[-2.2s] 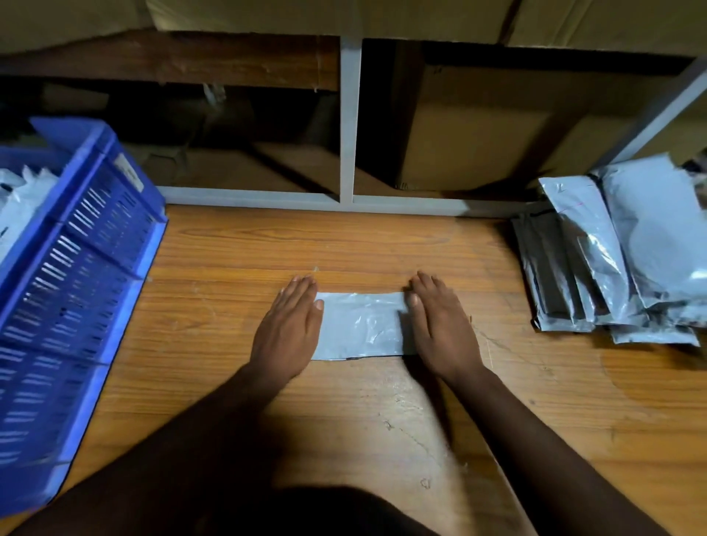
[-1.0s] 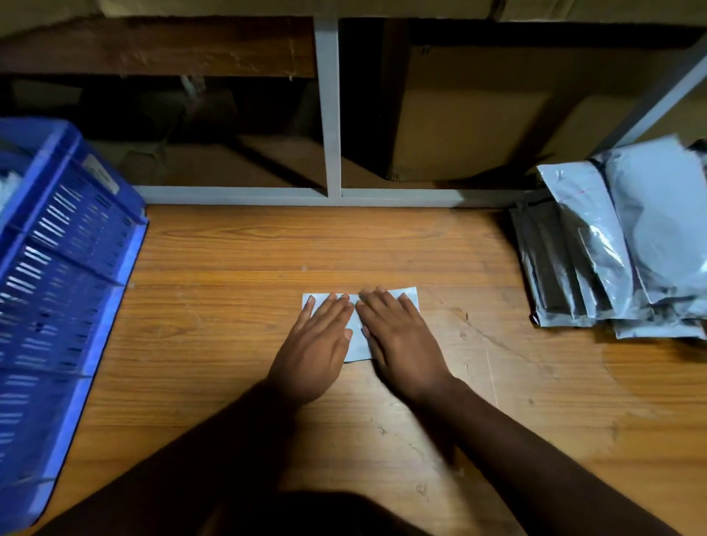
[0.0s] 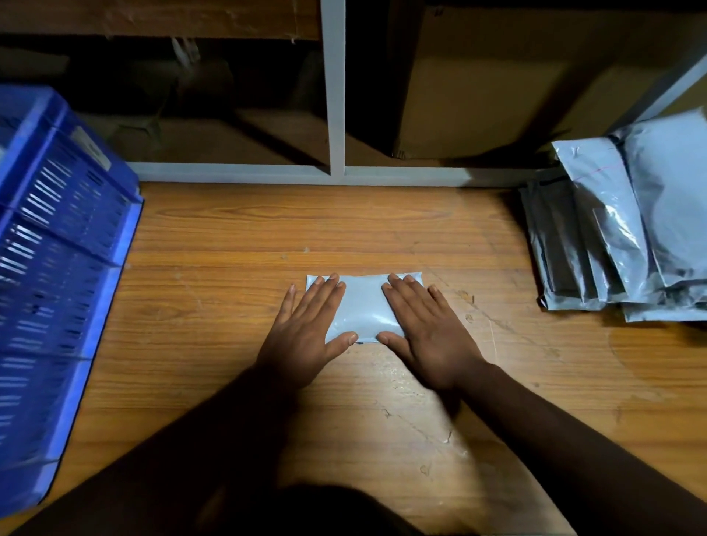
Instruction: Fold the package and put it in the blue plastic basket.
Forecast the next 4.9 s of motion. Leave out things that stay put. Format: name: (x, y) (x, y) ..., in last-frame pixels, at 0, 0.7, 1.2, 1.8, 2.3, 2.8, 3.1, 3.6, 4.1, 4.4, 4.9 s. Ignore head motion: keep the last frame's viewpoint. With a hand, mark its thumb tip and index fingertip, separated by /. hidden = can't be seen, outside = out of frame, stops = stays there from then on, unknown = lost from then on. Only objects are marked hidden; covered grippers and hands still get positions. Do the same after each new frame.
small grey plastic mailer: (363, 308) (361, 311) (360, 310) (360, 309) (360, 309) (365, 289) stops
left hand: (351, 331)/(337, 282) (342, 337)/(321, 287) (349, 314)/(347, 283) (342, 312)/(324, 273) (312, 270)/(320, 273) (313, 332)/(319, 331) (327, 311)/(328, 294) (347, 279)/(345, 251) (346, 294)/(325, 253) (344, 305)/(312, 256) (332, 309)/(303, 256)
right hand: (384, 332)/(392, 284) (398, 329)/(405, 286) (371, 313)/(368, 285) (392, 298)/(401, 264) (411, 273)/(410, 276) (423, 330)/(421, 328) (404, 302)/(403, 280) (356, 280)/(358, 251) (373, 287)/(386, 251) (385, 301)/(403, 254) (403, 311)/(431, 265)

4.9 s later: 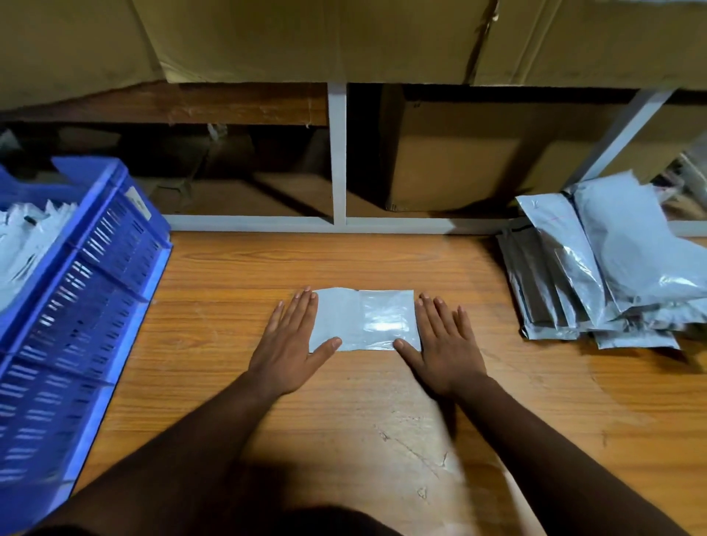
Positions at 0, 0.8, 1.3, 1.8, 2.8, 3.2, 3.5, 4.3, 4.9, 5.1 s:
small grey plastic mailer: (362, 319) (349, 321) (304, 319) (73, 243) (2, 284) (85, 275) (69, 264) (60, 267) (72, 268) (72, 268)
left hand: (336, 337)/(311, 292) (337, 334)/(310, 291) (281, 317)/(277, 262) (2, 233)/(8, 199) (41, 295)/(58, 269) outside outside outside outside outside
right hand: (400, 341)/(423, 300) (372, 308)/(379, 295) (304, 316)/(321, 304) (88, 218)/(103, 210) (17, 249)/(33, 194) (65, 252)/(110, 242) (44, 236)/(110, 226) (42, 241)/(90, 223) outside outside

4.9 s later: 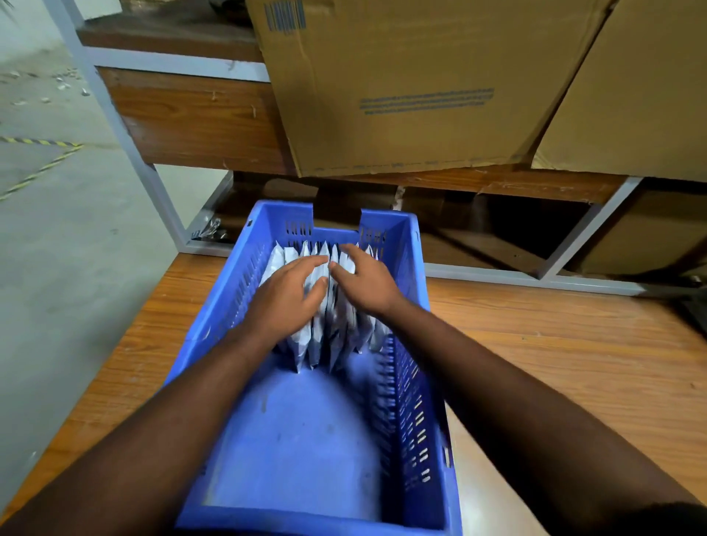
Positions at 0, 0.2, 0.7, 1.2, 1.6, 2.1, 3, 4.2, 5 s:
long grey plastic mailer: outside outside outside outside outside (686, 392) (626, 393) stops
left hand: (322, 278)/(323, 258) (379, 272)/(390, 264) (642, 320)/(646, 314) outside outside (687, 367)/(693, 360) (623, 375)/(587, 357) (638, 377)/(598, 352) (636, 407)/(607, 369)
right hand: (334, 262)/(344, 247) (411, 264)/(398, 253) outside/(690, 326) outside outside (693, 417)/(665, 376) (628, 373)/(608, 356) (645, 371)/(624, 353) (645, 397)/(624, 371)

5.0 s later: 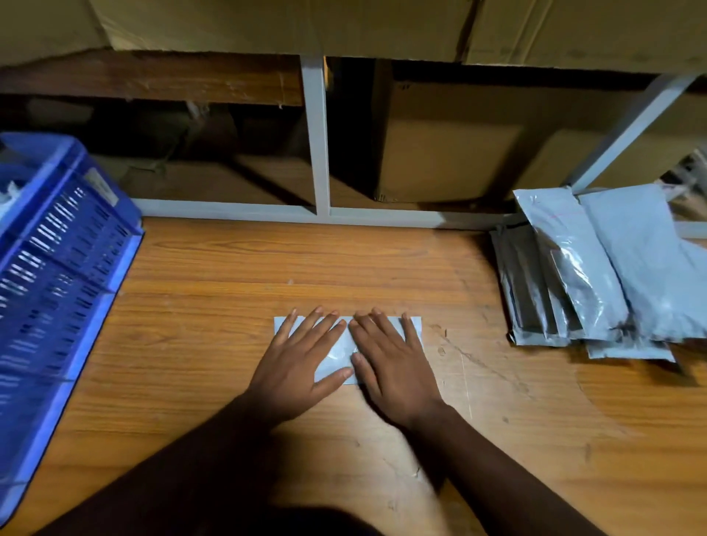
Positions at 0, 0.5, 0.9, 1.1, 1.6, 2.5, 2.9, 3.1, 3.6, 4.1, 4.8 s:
long grey plastic mailer: (348, 349) (349, 350) (346, 352) (348, 352) (345, 308) (352, 326) (351, 324) (353, 324) (354, 325) (356, 325) (361, 325)
left hand: (347, 363)/(341, 320) (344, 370)/(323, 315) (318, 371)/(294, 311) (304, 343)/(293, 310) (295, 314)/(290, 297) (327, 313)/(327, 291) (327, 311)/(327, 291) (325, 313)/(327, 291) (342, 312)/(334, 283) (359, 322)/(352, 295) (341, 327)/(331, 293)
right hand: (360, 352)/(358, 321) (365, 368)/(381, 321) (386, 376)/(403, 325) (400, 345)/(412, 309) (407, 315)/(412, 294) (338, 319)/(340, 295) (337, 319)/(338, 293) (337, 318)/(338, 293) (363, 305)/(360, 277) (373, 309)/(377, 287) (394, 322)/(399, 290)

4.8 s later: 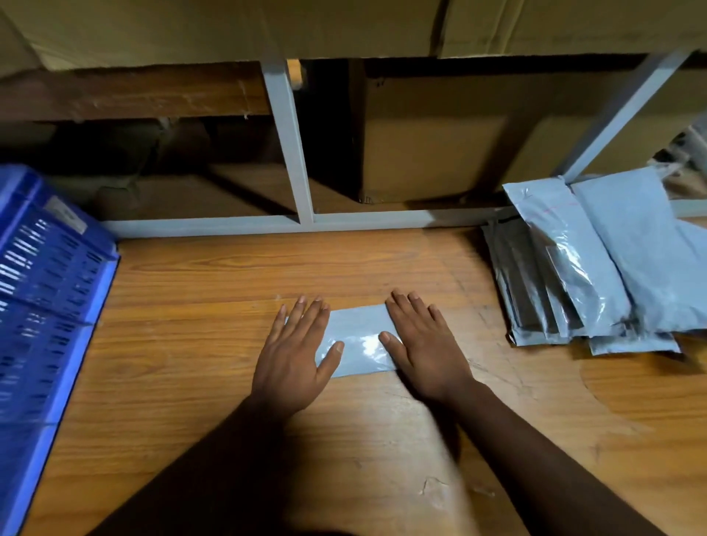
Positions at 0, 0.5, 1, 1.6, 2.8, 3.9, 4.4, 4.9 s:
long grey plastic mailer: (355, 340) (346, 345) (348, 334) (357, 337) (356, 334) (135, 306) (27, 335) outside
left hand: (334, 343)/(321, 307) (317, 354)/(305, 314) (302, 362)/(299, 344) (336, 330)/(335, 309) (338, 353)/(299, 301) outside (17, 351)/(11, 269) (30, 334)/(26, 275)
right hand: (389, 333)/(393, 298) (382, 348)/(382, 307) (386, 358)/(387, 336) (350, 332)/(349, 306) (390, 346)/(395, 305) (94, 277)/(115, 265) outside outside

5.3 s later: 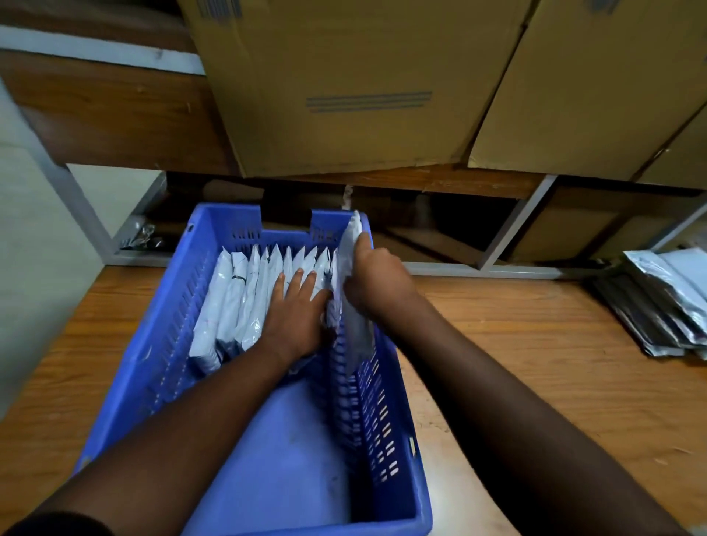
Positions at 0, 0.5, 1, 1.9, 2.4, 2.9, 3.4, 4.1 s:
long grey plastic mailer: (352, 295) (341, 295) (331, 303) (344, 298) (344, 298) hidden hidden hidden
glossy grey plastic mailer: (671, 287) (671, 287) (671, 287) (671, 287) (671, 287) (672, 285) (648, 272) (533, 339)
left hand: (335, 326)/(329, 288) (313, 322)/(303, 275) (280, 291)/(232, 269) (331, 273)/(337, 257) (568, 291)/(566, 280) (659, 301)/(658, 294) (636, 283)/(641, 265) (543, 328)/(522, 317)
right hand: (357, 274)/(367, 240) (316, 307)/(345, 261) (306, 279)/(331, 264) (380, 278)/(370, 258) (616, 294)/(608, 289) (674, 296)/(693, 283) (671, 285)/(669, 276) (552, 326)/(535, 314)

